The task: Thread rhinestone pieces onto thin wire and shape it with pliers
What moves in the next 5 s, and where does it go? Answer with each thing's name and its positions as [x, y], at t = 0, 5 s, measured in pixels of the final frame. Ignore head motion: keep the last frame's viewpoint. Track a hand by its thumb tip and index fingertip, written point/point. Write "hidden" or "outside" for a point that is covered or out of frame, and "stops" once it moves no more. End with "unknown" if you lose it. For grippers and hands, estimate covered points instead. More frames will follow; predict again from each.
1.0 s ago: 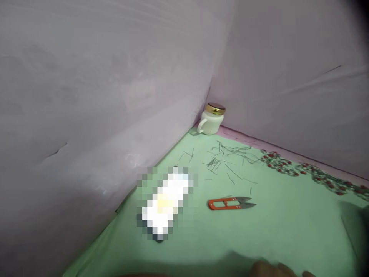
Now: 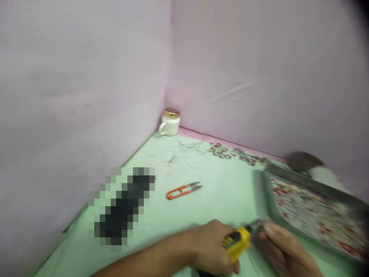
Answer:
yellow and black pliers: [238, 242] [245, 262]
left hand: outside/[239, 266] [218, 254]/[208, 230]

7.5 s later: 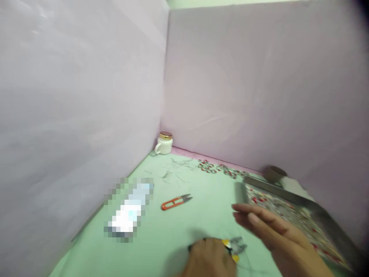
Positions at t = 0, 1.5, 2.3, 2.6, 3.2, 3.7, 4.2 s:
yellow and black pliers: [226, 249] [220, 226] [242, 257] [232, 242] [234, 239] [232, 241] [227, 239]
thin wire strand: hidden [245, 226] [279, 253] [265, 232] [266, 224] [260, 225] [258, 227]
left hand: [226, 274]/[229, 271] [209, 252]/[223, 245] outside outside/[241, 264] [237, 271]/[241, 248] [232, 269]/[242, 255] [223, 268]/[232, 237]
right hand: [243, 210]/[233, 203] [281, 249]/[273, 249] [289, 257]/[279, 256] [272, 237]/[262, 236] [269, 226]/[268, 238] [264, 230]/[259, 238] [265, 234]/[261, 243]

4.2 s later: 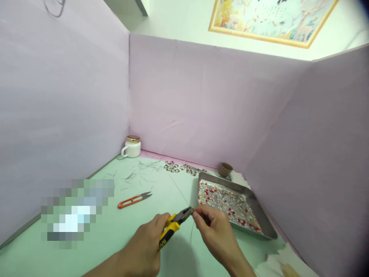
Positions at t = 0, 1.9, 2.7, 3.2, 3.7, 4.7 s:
left hand: [162, 251]/[174, 222] [158, 269]/[175, 236] [155, 261]/[169, 220] [172, 239]/[181, 248] [164, 262]/[174, 249] unknown

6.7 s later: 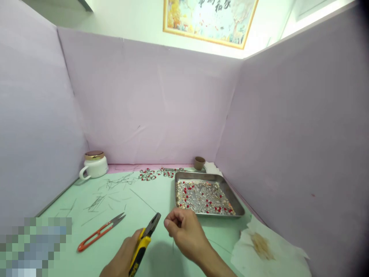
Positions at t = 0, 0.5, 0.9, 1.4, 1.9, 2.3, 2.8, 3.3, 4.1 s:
right hand: [168, 222]/[166, 228] [167, 221]/[163, 224] [166, 217]/[163, 226] [165, 222]/[163, 226] [164, 224]/[164, 235] [164, 222]/[163, 232] [165, 222]/[163, 238] [165, 223]/[158, 233] [165, 222]/[160, 233]

